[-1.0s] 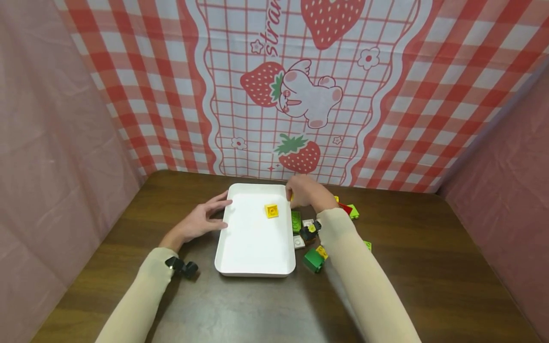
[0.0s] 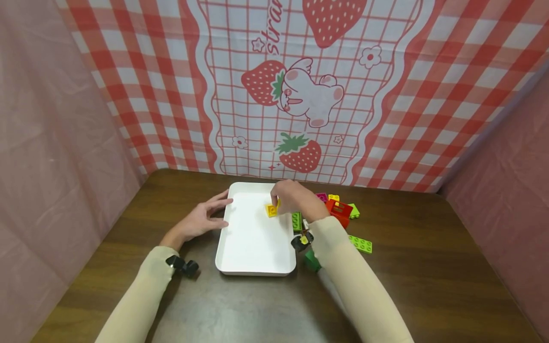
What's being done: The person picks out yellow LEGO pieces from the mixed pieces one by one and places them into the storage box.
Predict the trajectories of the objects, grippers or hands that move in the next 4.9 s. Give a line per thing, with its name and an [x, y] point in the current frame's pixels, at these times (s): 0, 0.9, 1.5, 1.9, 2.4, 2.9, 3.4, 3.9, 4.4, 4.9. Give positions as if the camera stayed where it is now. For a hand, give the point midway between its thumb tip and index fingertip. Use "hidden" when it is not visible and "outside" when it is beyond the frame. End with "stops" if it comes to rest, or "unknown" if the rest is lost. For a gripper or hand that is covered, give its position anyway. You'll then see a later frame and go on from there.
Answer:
yellow rounded LEGO brick: [278, 204] [269, 209] [268, 219] [268, 224] [269, 228] [266, 229] [267, 230] [271, 230] stops
right hand: [283, 210] [271, 218] [272, 226] [273, 232] [273, 236] [273, 235] [273, 235] [272, 237] stops

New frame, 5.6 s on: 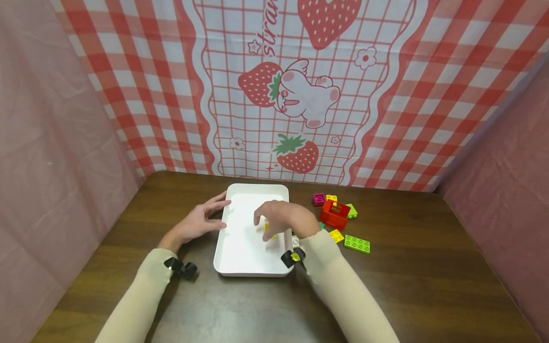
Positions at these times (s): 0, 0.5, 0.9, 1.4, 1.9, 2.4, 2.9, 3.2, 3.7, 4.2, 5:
right hand: [265, 233] [266, 224] [266, 222] [270, 223] [275, 226] [285, 232] [294, 236] [303, 235] [321, 236] [334, 236] [335, 238]

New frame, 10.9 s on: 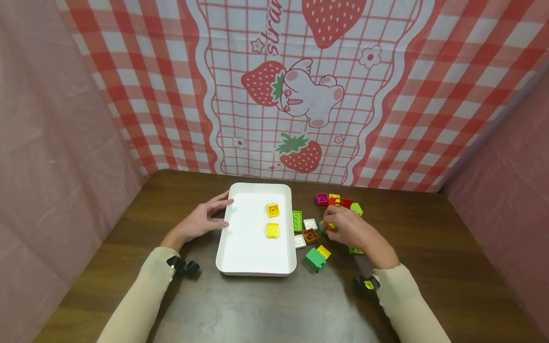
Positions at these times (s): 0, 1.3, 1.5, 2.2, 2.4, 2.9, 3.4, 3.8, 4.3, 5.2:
yellow square four-stud LEGO brick: [331, 226] [326, 215] [326, 210] [324, 209] [322, 209] [315, 208] [309, 207] [301, 205] [287, 204] [265, 199]
right hand: [329, 234] [322, 223] [322, 218] [320, 217] [318, 216] [312, 215] [306, 214] [299, 212] [286, 211] [264, 209]

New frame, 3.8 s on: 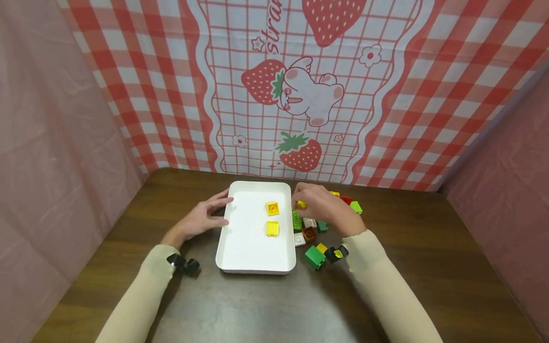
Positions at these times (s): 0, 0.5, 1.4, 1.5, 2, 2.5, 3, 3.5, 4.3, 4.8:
yellow square four-stud LEGO brick: [301, 204] [287, 202] [265, 197] [264, 199] [259, 213] [256, 224] [257, 230] stops
right hand: [299, 211] [285, 209] [263, 207] [263, 209] [260, 223] [259, 235] [260, 241] [260, 242] [256, 240] [255, 239]

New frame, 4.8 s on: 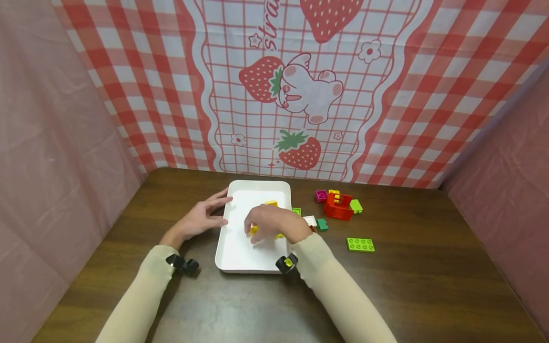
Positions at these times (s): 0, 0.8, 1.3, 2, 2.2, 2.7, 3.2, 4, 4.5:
right hand: [255, 238] [258, 223] [258, 224] [273, 233] [280, 234] [295, 237] [306, 239] [327, 239] [327, 242]

